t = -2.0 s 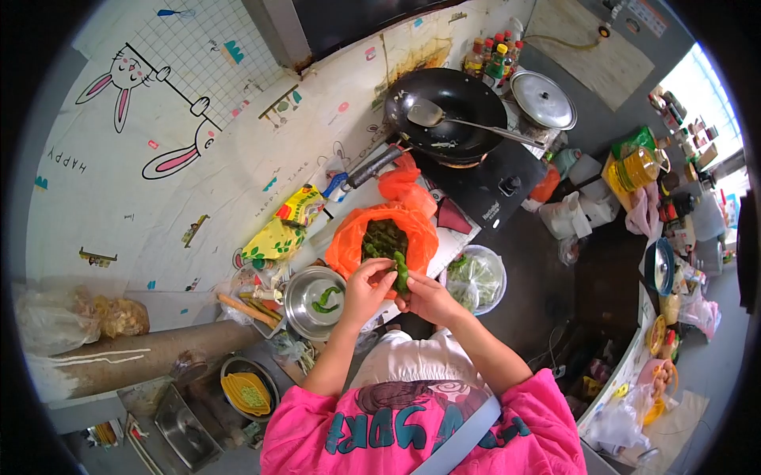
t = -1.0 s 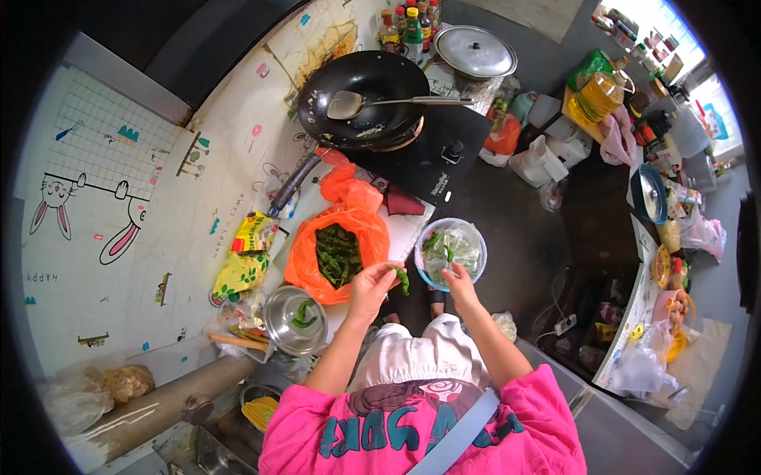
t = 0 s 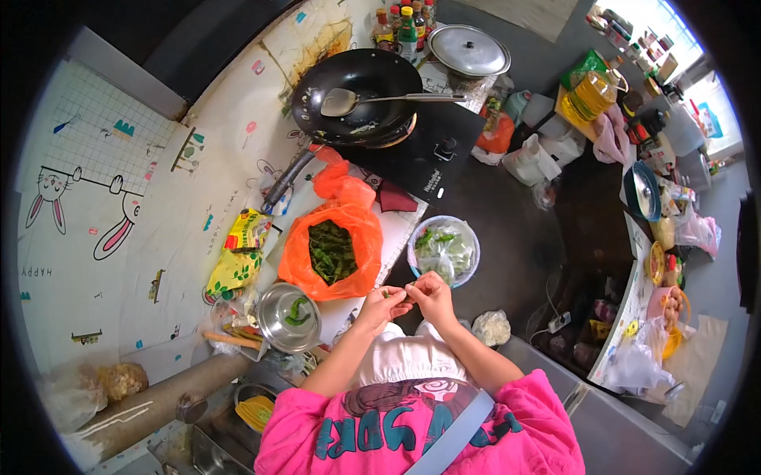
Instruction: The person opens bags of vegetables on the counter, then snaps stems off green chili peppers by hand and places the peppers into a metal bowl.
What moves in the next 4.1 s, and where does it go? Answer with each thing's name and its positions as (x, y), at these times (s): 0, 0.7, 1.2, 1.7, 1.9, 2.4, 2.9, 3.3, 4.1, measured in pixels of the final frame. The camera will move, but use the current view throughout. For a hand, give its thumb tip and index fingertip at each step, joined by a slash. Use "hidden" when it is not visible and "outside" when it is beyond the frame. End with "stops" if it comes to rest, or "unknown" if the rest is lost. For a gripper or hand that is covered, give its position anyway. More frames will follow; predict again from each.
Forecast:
green chili pepper: (384, 286) (379, 283) (299, 311) hidden hidden hidden (303, 334) stops
small bunch of green chili peppers: hidden hidden hidden hidden hidden (302, 269) (318, 275) (336, 288) (383, 295)
left hand: (402, 291)/(405, 293) (358, 292)/(360, 284) (281, 318)/(272, 312) (323, 262)/(324, 258) (316, 259)/(317, 256) (279, 268)/(283, 258) (306, 286)/(297, 279) (346, 295)/(336, 277) (390, 286)/(394, 288)
right hand: (409, 287)/(414, 290) (419, 260)/(419, 255) (355, 299)/(353, 292) (344, 280)/(340, 272) (340, 275)/(335, 265) (333, 270)/(326, 265) (346, 266)/(336, 258) (350, 284)/(343, 275) (399, 285)/(408, 287)

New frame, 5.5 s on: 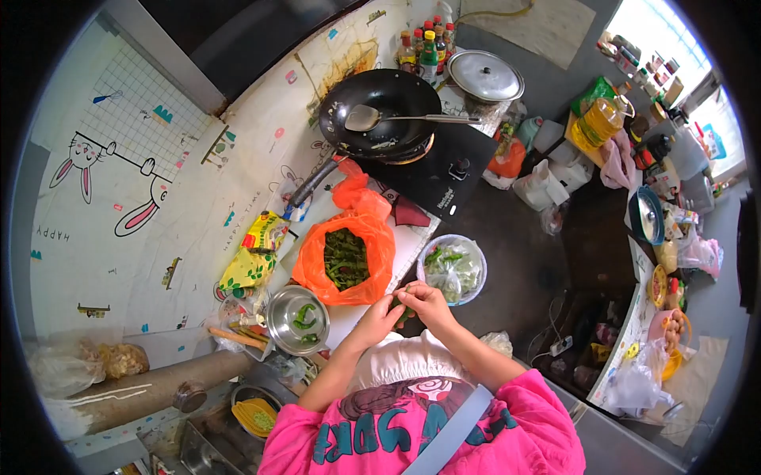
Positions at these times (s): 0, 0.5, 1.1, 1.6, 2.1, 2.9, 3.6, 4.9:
small bunch of green chili peppers: (403, 315) (408, 316) (403, 306) (381, 304) (307, 317) (303, 327) stops
left hand: (403, 305)/(407, 301) (413, 309)/(414, 307) (403, 293)/(411, 293) (358, 292)/(375, 290) (306, 321)/(298, 312) (335, 269)/(335, 262) (315, 261)/(310, 256) (330, 271)/(327, 267)
right hand: (401, 294)/(402, 301) (414, 302)/(417, 300) (450, 278)/(449, 267) (397, 288)/(390, 284) (346, 322)/(343, 315) (354, 280)/(349, 269) (347, 268)/(348, 267) (351, 268)/(349, 262)

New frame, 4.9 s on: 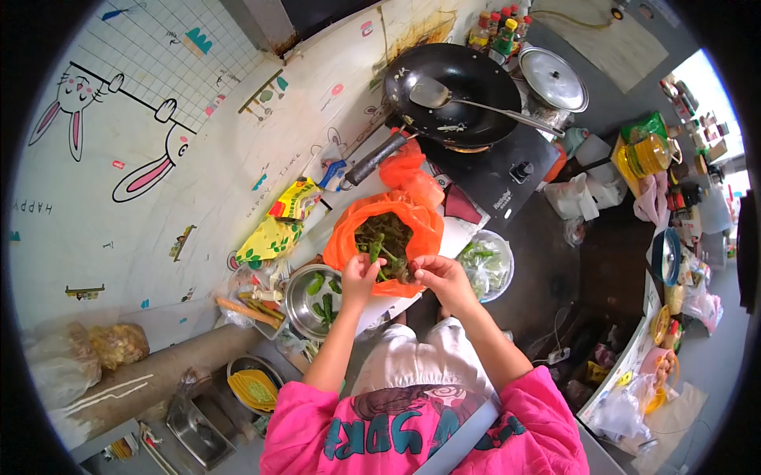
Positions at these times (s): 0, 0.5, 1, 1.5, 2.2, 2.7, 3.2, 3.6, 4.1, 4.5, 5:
long green chili pepper: (376, 248) (410, 280) (465, 307) (497, 340) (509, 336) (510, 289) hidden hidden hidden hidden hidden
short reddish-brown chili pepper: (402, 268) (429, 284) hidden hidden hidden (504, 291) (502, 296) (517, 307) (481, 332) (489, 328) (489, 331)
left hand: (378, 262)/(374, 256) (414, 289)/(409, 277) (466, 314)/(468, 296) (495, 348)/(490, 342) (502, 346)/(500, 336) (484, 293)/(483, 294) (483, 305)/(480, 305) (493, 309)/(485, 304) (461, 311)/(468, 307) (463, 307)/(469, 311) (466, 309)/(471, 316)
right hand: (418, 271)/(414, 263) (440, 277)/(432, 274) (473, 301)/(466, 296) (519, 324)/(512, 319) (534, 324)/(524, 320) (524, 294)/(521, 289) (507, 283)/(504, 278) (507, 298)/(500, 289) (471, 312)/(471, 311) (478, 309)/(483, 312) (483, 317)/(487, 314)

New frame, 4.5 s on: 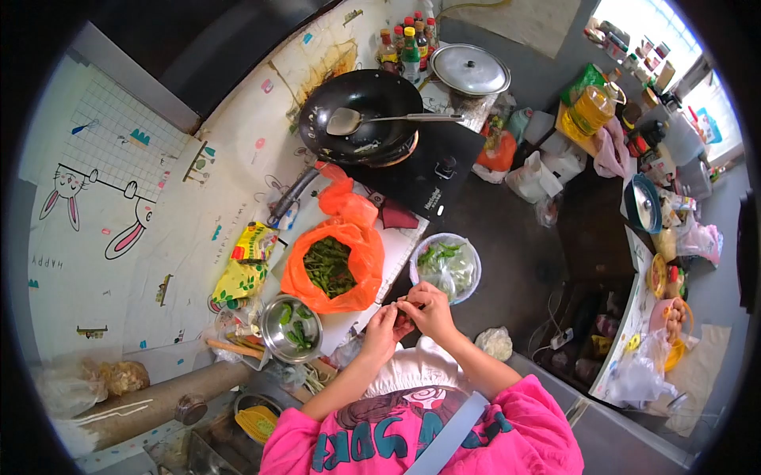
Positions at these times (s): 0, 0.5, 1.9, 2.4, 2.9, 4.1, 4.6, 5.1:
short reddish-brown chili pepper: (401, 316) (406, 319) (414, 312) (387, 315) (309, 323) stops
small bunch of green chili peppers: hidden hidden hidden hidden hidden (313, 288) (336, 308) (334, 320)
left hand: (393, 305)/(400, 308) (401, 307)/(407, 313) (406, 311)/(407, 308) (375, 310)/(377, 305) (295, 326)/(290, 321) (304, 285)/(306, 273) (328, 308)/(328, 299) (338, 316)/(323, 295)
right hand: (401, 303)/(408, 305) (409, 309)/(412, 306) (422, 298)/(417, 302) (415, 283)/(409, 284) (339, 316)/(338, 311) (338, 293)/(333, 275) (346, 294)/(345, 281) (354, 319)/(354, 314)

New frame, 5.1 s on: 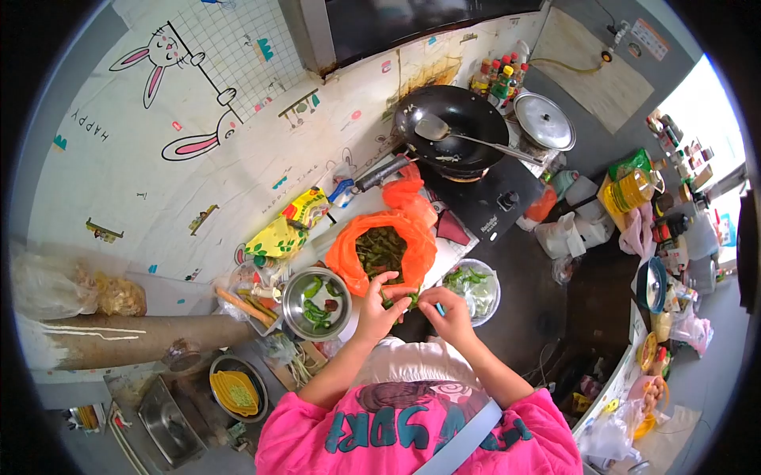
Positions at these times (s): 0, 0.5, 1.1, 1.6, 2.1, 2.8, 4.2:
small bunch of green chili peppers: (402, 302) (419, 314) (434, 324) (440, 317) (438, 308) (439, 322) (435, 310)
left hand: (410, 299)/(397, 276) (422, 303)/(418, 276) (448, 304)/(440, 287) (452, 306)/(445, 269) (450, 315)/(445, 271) (445, 303)/(453, 311) (437, 296)/(445, 298)
right hand: (423, 306)/(424, 301) (429, 304)/(435, 306) (462, 301)/(464, 300) (493, 283)/(499, 277) (442, 305)/(445, 307) (447, 296)/(445, 301) (484, 298)/(483, 292)

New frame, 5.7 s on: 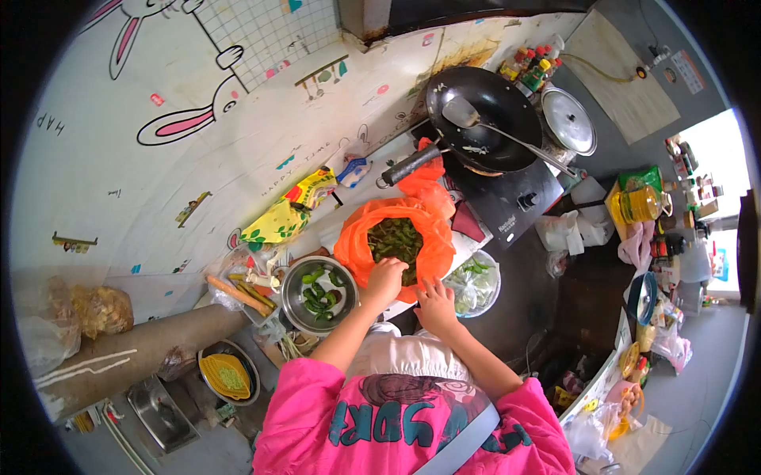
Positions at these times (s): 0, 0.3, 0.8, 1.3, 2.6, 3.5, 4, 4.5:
small bunch of green chili peppers: hidden hidden (403, 272) (407, 277) (433, 298) (474, 329) (472, 318) (476, 321)
left hand: (401, 273)/(406, 265) (406, 280)/(406, 278) (398, 276)/(405, 264) (404, 283)/(403, 270) (434, 299)/(436, 287) (477, 316)/(478, 318) (476, 313)/(478, 307) (478, 325)/(479, 308)
right hand: (419, 309)/(417, 287) (421, 314)/(419, 292) (424, 317)/(425, 297) (427, 306)/(434, 276) (441, 317)/(446, 310) (490, 317)/(490, 320) (515, 302)/(511, 295) (489, 315)/(489, 305)

